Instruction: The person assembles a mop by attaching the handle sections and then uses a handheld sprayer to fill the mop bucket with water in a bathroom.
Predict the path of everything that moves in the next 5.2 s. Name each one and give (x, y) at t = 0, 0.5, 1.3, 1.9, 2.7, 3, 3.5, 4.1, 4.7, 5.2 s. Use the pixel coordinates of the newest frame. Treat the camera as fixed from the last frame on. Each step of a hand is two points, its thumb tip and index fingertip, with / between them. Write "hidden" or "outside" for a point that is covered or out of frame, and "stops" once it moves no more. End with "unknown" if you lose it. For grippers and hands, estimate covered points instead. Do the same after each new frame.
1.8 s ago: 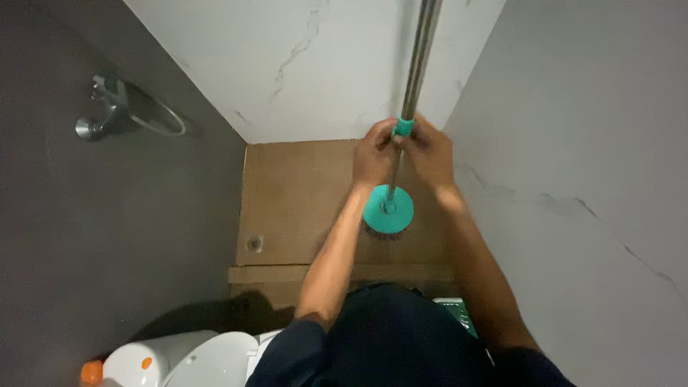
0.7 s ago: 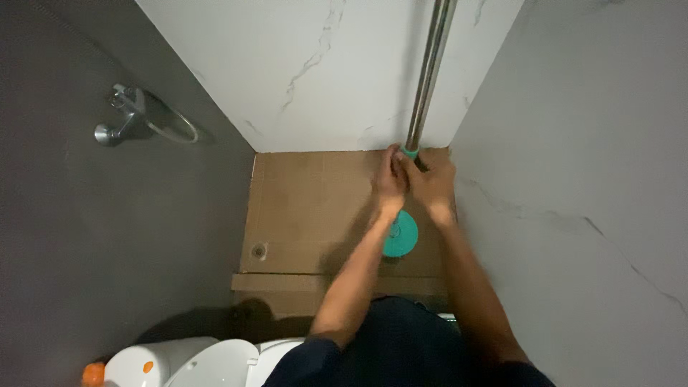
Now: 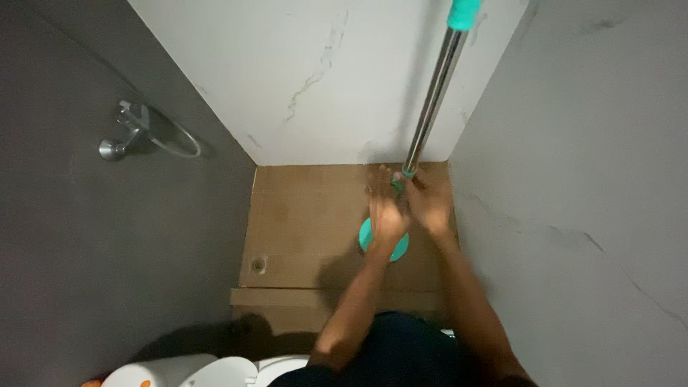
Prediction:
spin mop with steel handle and teal head: (406, 177) (403, 175) (402, 178) (403, 178) (402, 183) (400, 185) (402, 187) (399, 192) (405, 192) (434, 186)
left hand: (401, 195)/(388, 171) (395, 188)/(382, 172) (397, 191)/(383, 176) (401, 193)/(382, 171) (403, 195)/(381, 167) (403, 193)/(381, 169) (404, 200)/(382, 170) (398, 194)/(382, 175) (402, 200)/(398, 193) (429, 200)/(429, 189)
right hand: (399, 175)/(401, 169) (395, 172)/(397, 166) (395, 175)/(395, 168) (394, 177)/(398, 172) (397, 181)/(401, 174) (395, 183)/(398, 177) (397, 184)/(401, 190) (394, 190)/(395, 186) (401, 190)/(405, 182) (438, 180)/(444, 164)

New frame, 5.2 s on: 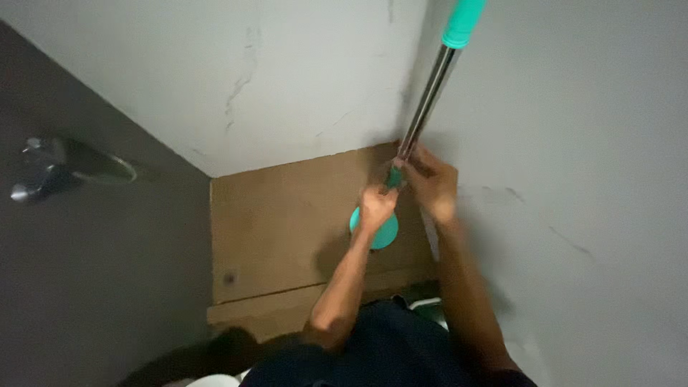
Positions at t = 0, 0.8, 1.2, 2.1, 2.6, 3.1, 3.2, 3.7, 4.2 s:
spin mop with steel handle and teal head: (399, 168) (428, 167) (438, 196) outside outside outside outside outside outside
left hand: (397, 183)/(396, 171) (439, 154)/(445, 118) (445, 187)/(461, 154) outside outside outside outside outside outside
right hand: (400, 162)/(404, 145) (430, 168)/(447, 152) (435, 199)/(448, 191) outside outside outside outside outside outside

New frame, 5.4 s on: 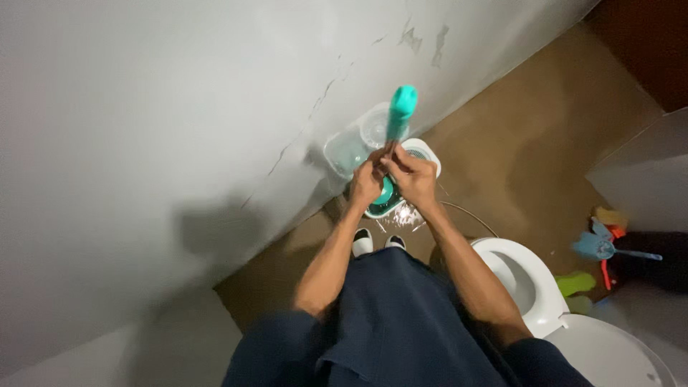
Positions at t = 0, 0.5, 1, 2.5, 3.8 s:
spin mop with steel handle and teal head: (387, 164) (389, 170) (374, 166) (274, 166) (274, 166)
left hand: (383, 161)/(387, 146) (384, 171)/(388, 154) (372, 176)/(361, 147) (381, 213)/(374, 186) (478, 154)/(474, 127)
right hand: (387, 158)/(392, 142) (389, 167)/(396, 147) (371, 157)/(378, 137) (389, 210)/(398, 188) (489, 156)/(505, 133)

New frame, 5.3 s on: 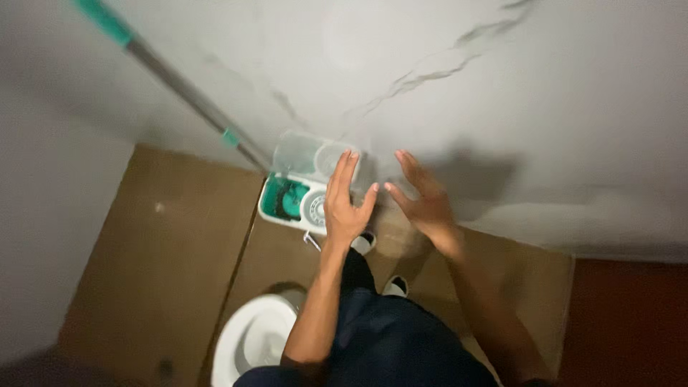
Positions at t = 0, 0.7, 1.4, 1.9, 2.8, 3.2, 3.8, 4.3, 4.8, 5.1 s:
chrome handheld sprayer with hose: (312, 241) (312, 241) (312, 241) (312, 241) (296, 227) (293, 225) (289, 229) (270, 240) (275, 260) (279, 274)
left hand: (372, 187)/(351, 155) (246, 263)/(209, 253) (242, 251)/(212, 249) (269, 251)/(243, 254) (306, 236)/(302, 236) (306, 237)/(301, 234) (302, 237)/(299, 235) (284, 246)/(277, 242) (279, 256)/(269, 250) (284, 266)/(279, 261)
right hand: (385, 188)/(397, 154) (246, 257)/(234, 229) (239, 250)/(224, 230) (258, 246)/(243, 234) (293, 232)/(294, 227) (295, 231)/(291, 224) (295, 236)/(286, 229) (282, 246)/(271, 239) (289, 264)/(276, 255) (295, 275)/(280, 268)

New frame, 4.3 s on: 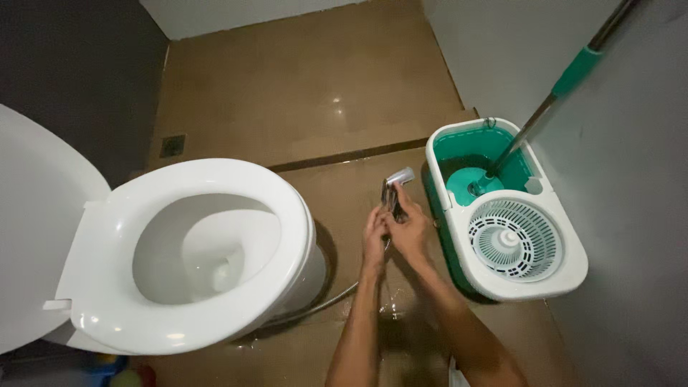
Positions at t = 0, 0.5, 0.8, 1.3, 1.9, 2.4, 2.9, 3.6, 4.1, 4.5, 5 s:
chrome handheld sprayer with hose: (392, 188) (380, 191) (355, 207) (225, 127) hidden hidden hidden hidden hidden hidden hidden
left hand: (386, 222)/(385, 209) (388, 201)/(389, 175) (373, 219)/(378, 202) (245, 123)/(234, 134) unknown
right hand: (388, 215)/(398, 184) (376, 233)/(388, 191) (362, 256)/(366, 209) (275, 143)/(266, 111) unknown

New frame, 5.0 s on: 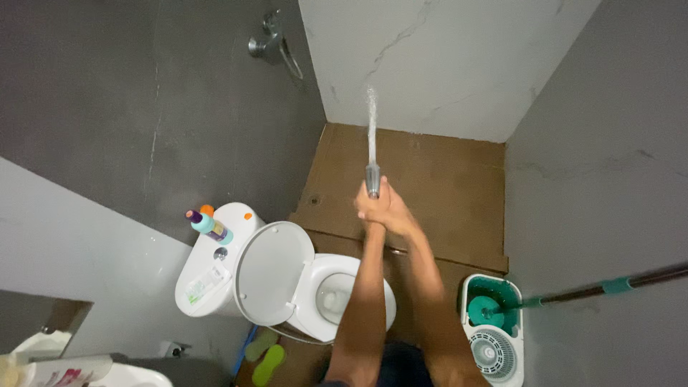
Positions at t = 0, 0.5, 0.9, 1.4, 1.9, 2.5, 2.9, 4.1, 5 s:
chrome handheld sprayer with hose: (373, 181) (374, 194) (375, 194) (468, 210) (514, 223) (380, 206) (324, 218) (502, 222) (369, 214)
left hand: (383, 179)/(380, 189) (386, 192)/(379, 188) (386, 194)/(383, 203) (481, 215)/(469, 219) (527, 231)/(509, 237) (394, 206)/(390, 214) (337, 215)/(336, 225) (513, 230)/(500, 238) (381, 214)/(378, 224)
right hand: (364, 212)/(370, 187) (367, 224)/(371, 195) (371, 226)/(374, 197) (451, 239)/(461, 214) (492, 254)/(504, 228) (382, 240)/(379, 211) (335, 251)/(325, 226) (480, 250)/(493, 227) (369, 245)/(369, 221)

